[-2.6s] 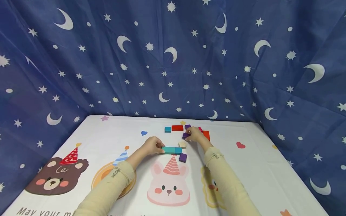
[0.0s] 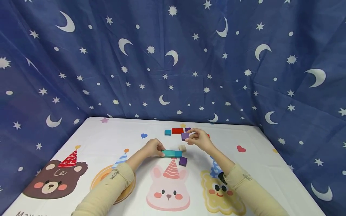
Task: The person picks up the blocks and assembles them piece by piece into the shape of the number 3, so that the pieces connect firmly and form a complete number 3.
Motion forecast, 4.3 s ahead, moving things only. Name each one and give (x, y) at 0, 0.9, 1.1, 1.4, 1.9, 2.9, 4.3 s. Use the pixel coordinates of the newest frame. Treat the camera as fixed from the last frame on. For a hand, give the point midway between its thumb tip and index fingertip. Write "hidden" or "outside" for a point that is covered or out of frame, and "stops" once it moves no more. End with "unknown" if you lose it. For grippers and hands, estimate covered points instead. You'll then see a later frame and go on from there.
purple square block: (185, 136) (183, 164) (183, 169) stops
right hand: (185, 137) (183, 166) (183, 170) stops

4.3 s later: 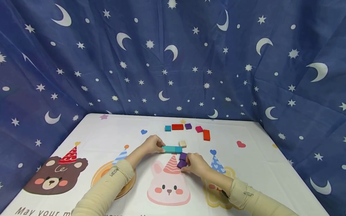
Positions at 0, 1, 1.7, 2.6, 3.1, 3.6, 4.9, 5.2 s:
left hand: (164, 149) (164, 149) (164, 149) (164, 149) (164, 150) (164, 149) (175, 135) (178, 134)
right hand: (183, 167) (181, 168) (183, 168) (184, 168) (185, 168) (191, 163) (209, 135) (207, 135)

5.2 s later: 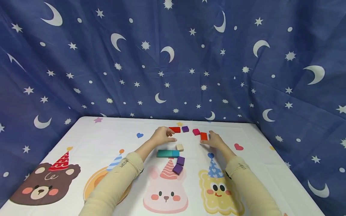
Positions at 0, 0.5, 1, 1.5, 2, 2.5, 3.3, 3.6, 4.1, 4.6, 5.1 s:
purple square block: (185, 129) (185, 129) (185, 129) (185, 129) (188, 129) (188, 129) (185, 126) (182, 127) (177, 132) (166, 140) (157, 151)
orange rectangular block: (204, 137) (204, 136) (204, 137) (204, 137) (204, 137) (203, 136) (206, 130) (206, 128) (200, 126) (191, 133) (181, 142)
left hand: (175, 137) (182, 130) (189, 127) (192, 125) (189, 129) (186, 129) (185, 127) (182, 128) (176, 134) (166, 141) (158, 152)
right hand: (205, 137) (204, 137) (204, 138) (203, 140) (202, 140) (202, 140) (207, 136) (208, 134) (202, 128) (195, 136) (186, 144)

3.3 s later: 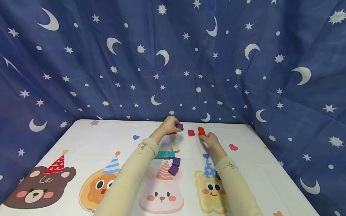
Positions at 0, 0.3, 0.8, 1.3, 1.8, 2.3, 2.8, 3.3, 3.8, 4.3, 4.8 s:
purple square block: (180, 127) (177, 128) (172, 133) (161, 140) (153, 151) (144, 160) (141, 166) (139, 172) (140, 173) (146, 172) (148, 171)
orange rectangular block: (202, 131) (201, 129) (195, 127) (186, 133) (176, 143) (169, 154) (159, 163) (156, 171) (158, 173) stops
left hand: (180, 128) (177, 129) (172, 135) (161, 142) (154, 152) (145, 161) (141, 167) (139, 171) (141, 173) (147, 172) (149, 170)
right hand: (203, 137) (203, 135) (197, 129) (189, 136) (181, 145) (174, 155) (164, 164) (160, 171) (163, 174) (165, 175) (165, 175)

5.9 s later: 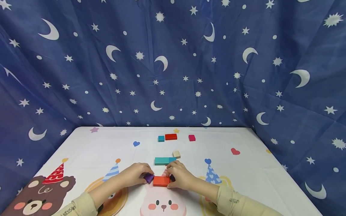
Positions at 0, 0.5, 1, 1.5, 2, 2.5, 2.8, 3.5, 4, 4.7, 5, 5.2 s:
left hand: (150, 179) (151, 179) (150, 174) (154, 161) (159, 159) stops
right hand: (167, 183) (165, 182) (166, 175) (174, 154) (180, 143) (183, 140) (187, 136) (193, 135) (192, 138) (194, 139) (191, 139) (189, 139)

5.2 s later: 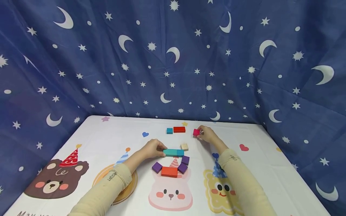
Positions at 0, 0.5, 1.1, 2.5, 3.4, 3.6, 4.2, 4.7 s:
pink square block: (196, 133) (191, 134) (185, 138) (182, 141) stops
right hand: (198, 133) (192, 135) (185, 138) stops

